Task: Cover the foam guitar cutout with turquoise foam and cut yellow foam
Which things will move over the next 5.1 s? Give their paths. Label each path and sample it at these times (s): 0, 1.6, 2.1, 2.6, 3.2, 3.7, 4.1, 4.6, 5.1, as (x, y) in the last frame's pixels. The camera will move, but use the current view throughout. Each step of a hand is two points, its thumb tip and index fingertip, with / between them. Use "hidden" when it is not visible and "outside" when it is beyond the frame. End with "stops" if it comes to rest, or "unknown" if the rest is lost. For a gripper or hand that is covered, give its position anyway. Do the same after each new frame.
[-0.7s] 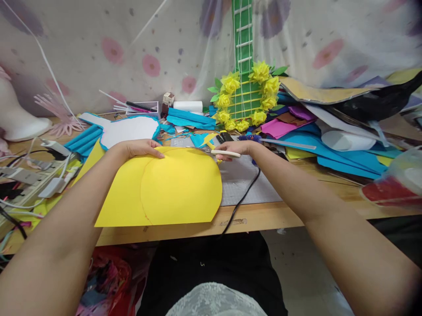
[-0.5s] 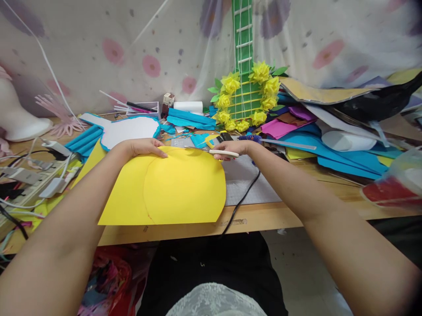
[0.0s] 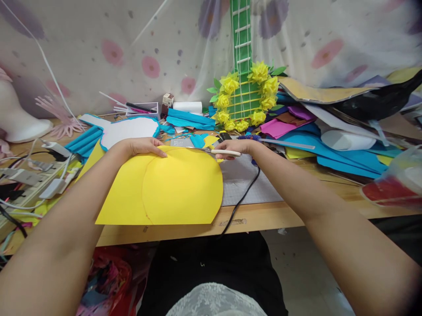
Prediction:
yellow foam sheet: (166, 187) (167, 188) (170, 186) (170, 186) (184, 192) (184, 191) (184, 165) (196, 148) (181, 147)
white-handled scissors: (216, 152) (215, 153) (215, 152) (216, 151) (216, 147) (213, 152) (213, 143) (228, 137) (224, 144)
left hand: (168, 158)/(167, 158) (174, 159)/(174, 159) (177, 157)/(178, 156) (173, 158)/(179, 155) (158, 122)/(154, 119) (167, 176)/(160, 165) (176, 136)/(183, 116) unknown
right hand: (214, 159)/(218, 158) (214, 161)/(221, 159) (213, 160)/(219, 159) (215, 161)/(219, 159) (209, 151)/(217, 153) (204, 153)/(212, 157) (203, 151)/(209, 146) (214, 145)/(222, 140) (216, 147)/(219, 150)

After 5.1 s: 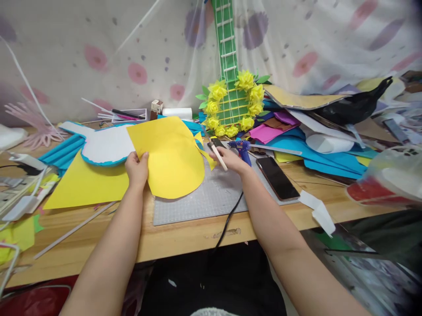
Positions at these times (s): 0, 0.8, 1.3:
right hand: (206, 154)/(210, 157) (209, 156)/(211, 166) (206, 157)/(208, 163)

